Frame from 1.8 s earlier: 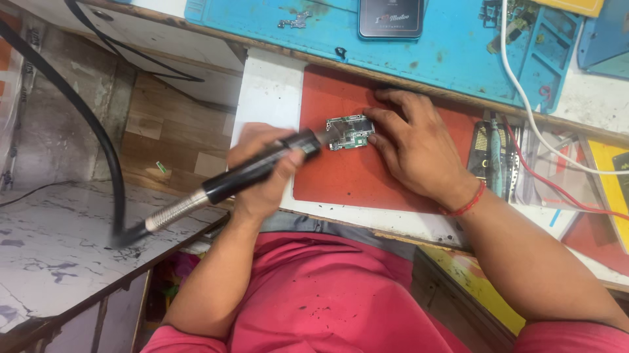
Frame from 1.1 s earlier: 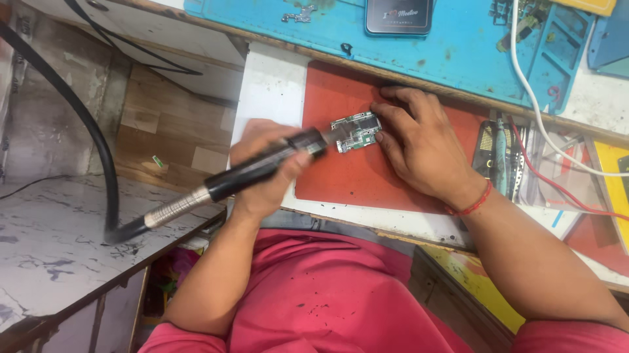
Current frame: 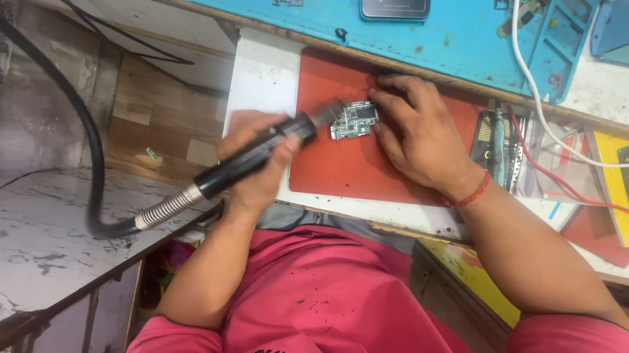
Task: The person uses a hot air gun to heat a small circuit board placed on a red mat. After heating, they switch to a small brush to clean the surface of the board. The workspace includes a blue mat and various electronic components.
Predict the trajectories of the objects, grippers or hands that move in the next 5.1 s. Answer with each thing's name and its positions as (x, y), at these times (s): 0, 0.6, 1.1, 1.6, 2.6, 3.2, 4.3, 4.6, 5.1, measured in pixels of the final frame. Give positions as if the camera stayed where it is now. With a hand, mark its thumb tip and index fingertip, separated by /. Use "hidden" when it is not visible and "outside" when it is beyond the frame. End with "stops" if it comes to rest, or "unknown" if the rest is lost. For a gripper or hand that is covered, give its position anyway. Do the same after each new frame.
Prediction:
black hot air gun: (252, 159) (253, 162) (256, 163) (261, 169) (261, 172) (249, 161) (263, 169) (252, 159) (253, 158)
left hand: (291, 143)/(279, 121) (301, 152)/(294, 129) (302, 155)/(294, 131) (313, 164)/(301, 137) (311, 164)/(299, 138) (288, 138)/(277, 120) (310, 159)/(300, 134) (293, 140)/(280, 120) (296, 141)/(284, 122)
right hand: (379, 127)/(371, 89) (370, 144)/(365, 105) (373, 142)/(366, 103) (376, 134)/(368, 103) stops

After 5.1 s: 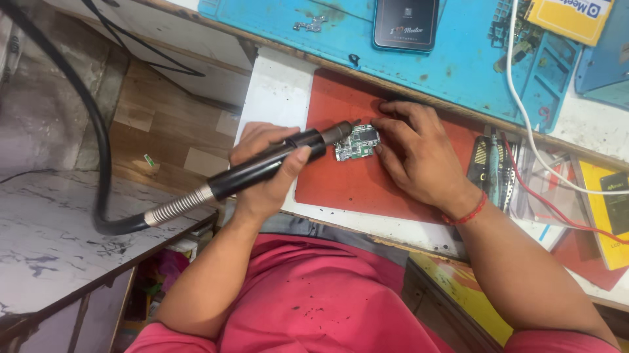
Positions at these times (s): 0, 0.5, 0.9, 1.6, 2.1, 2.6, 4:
black hot air gun: (263, 167) (262, 169) (264, 170) (266, 172) (260, 167) (258, 168) (272, 177)
left hand: (307, 152)/(295, 134) (306, 155)/(295, 135) (306, 159)/(296, 137) (310, 158)/(299, 143) (303, 150)/(289, 131) (302, 149)/(292, 134) (316, 168)/(306, 148)

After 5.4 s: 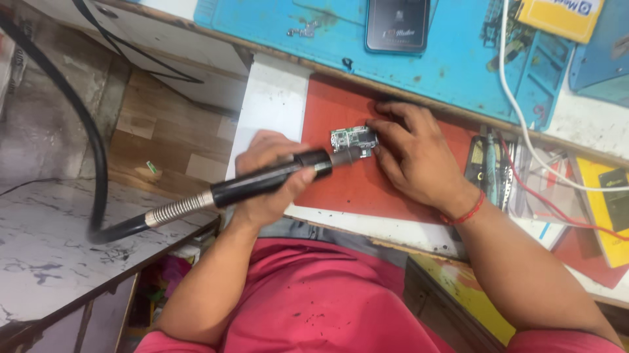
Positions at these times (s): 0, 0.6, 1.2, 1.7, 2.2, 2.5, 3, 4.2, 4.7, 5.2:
black hot air gun: (268, 180) (257, 171) (274, 178) (271, 182) (269, 181) (265, 174) (261, 170) (260, 174) (263, 174) (266, 175)
left hand: (314, 172)/(306, 152) (301, 152)/(292, 138) (322, 173)/(310, 151) (319, 173)/(309, 152) (317, 173)/(307, 151) (310, 160)/(296, 144) (303, 155)/(289, 135) (301, 154)/(290, 137) (306, 159)/(295, 139) (313, 166)/(302, 145)

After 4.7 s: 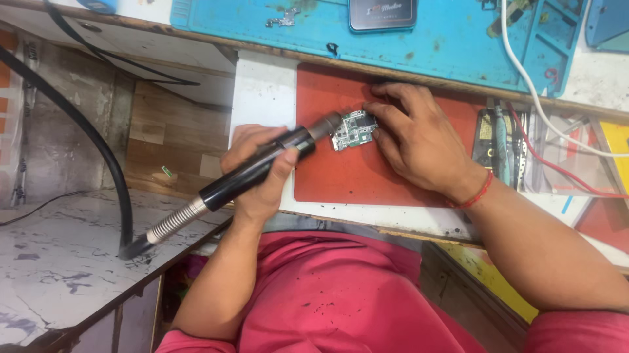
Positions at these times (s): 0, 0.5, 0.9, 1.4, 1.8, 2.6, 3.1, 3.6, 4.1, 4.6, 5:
black hot air gun: (254, 172) (258, 173) (256, 170) (255, 168) (266, 178) (244, 169) (248, 173) (262, 176) stops
left hand: (295, 153)/(284, 133) (304, 159)/(292, 139) (296, 152)/(283, 133) (296, 149)/(284, 131) (312, 166)/(298, 143) (278, 144)/(270, 131) (288, 149)/(279, 133) (311, 164)/(300, 143) (314, 166)/(301, 139) stops

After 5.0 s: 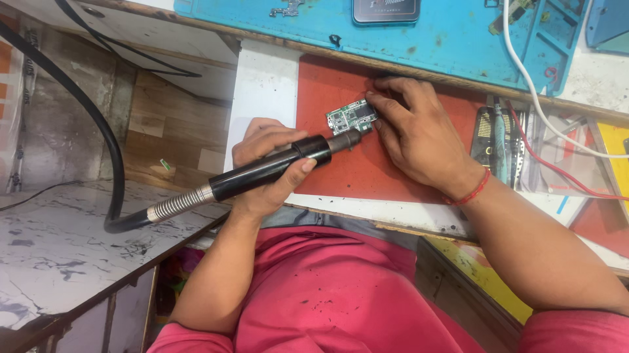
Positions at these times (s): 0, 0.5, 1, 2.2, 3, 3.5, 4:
black hot air gun: (267, 170) (269, 170) (261, 166) (242, 167) (244, 174) (243, 171) (249, 167)
left hand: (315, 162)/(304, 135) (314, 162)/(302, 135) (311, 155)/(299, 135) (276, 143)/(272, 130) (284, 152)/(277, 134) (277, 149)/(272, 132) (288, 147)/(278, 130)
right hand: (378, 124)/(370, 94) (380, 124)/(369, 95) (377, 129)/(364, 92) (374, 144)/(363, 106) (374, 137)/(363, 99) stops

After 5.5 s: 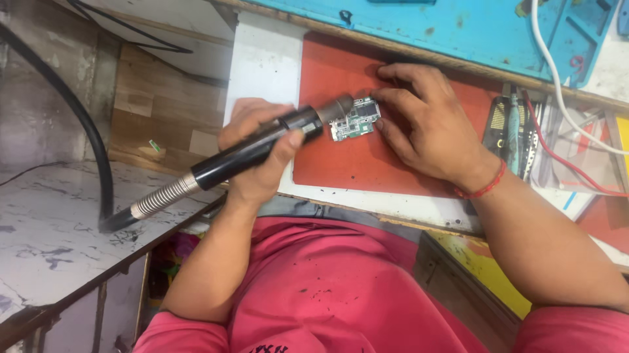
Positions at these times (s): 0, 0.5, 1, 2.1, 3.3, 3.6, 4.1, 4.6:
left hand: (301, 137)/(287, 115) (305, 141)/(295, 120) (302, 144)/(291, 122) (291, 131)/(279, 112) (302, 130)/(286, 110) (302, 139)/(292, 119) (310, 147)/(299, 123) (314, 150)/(302, 123)

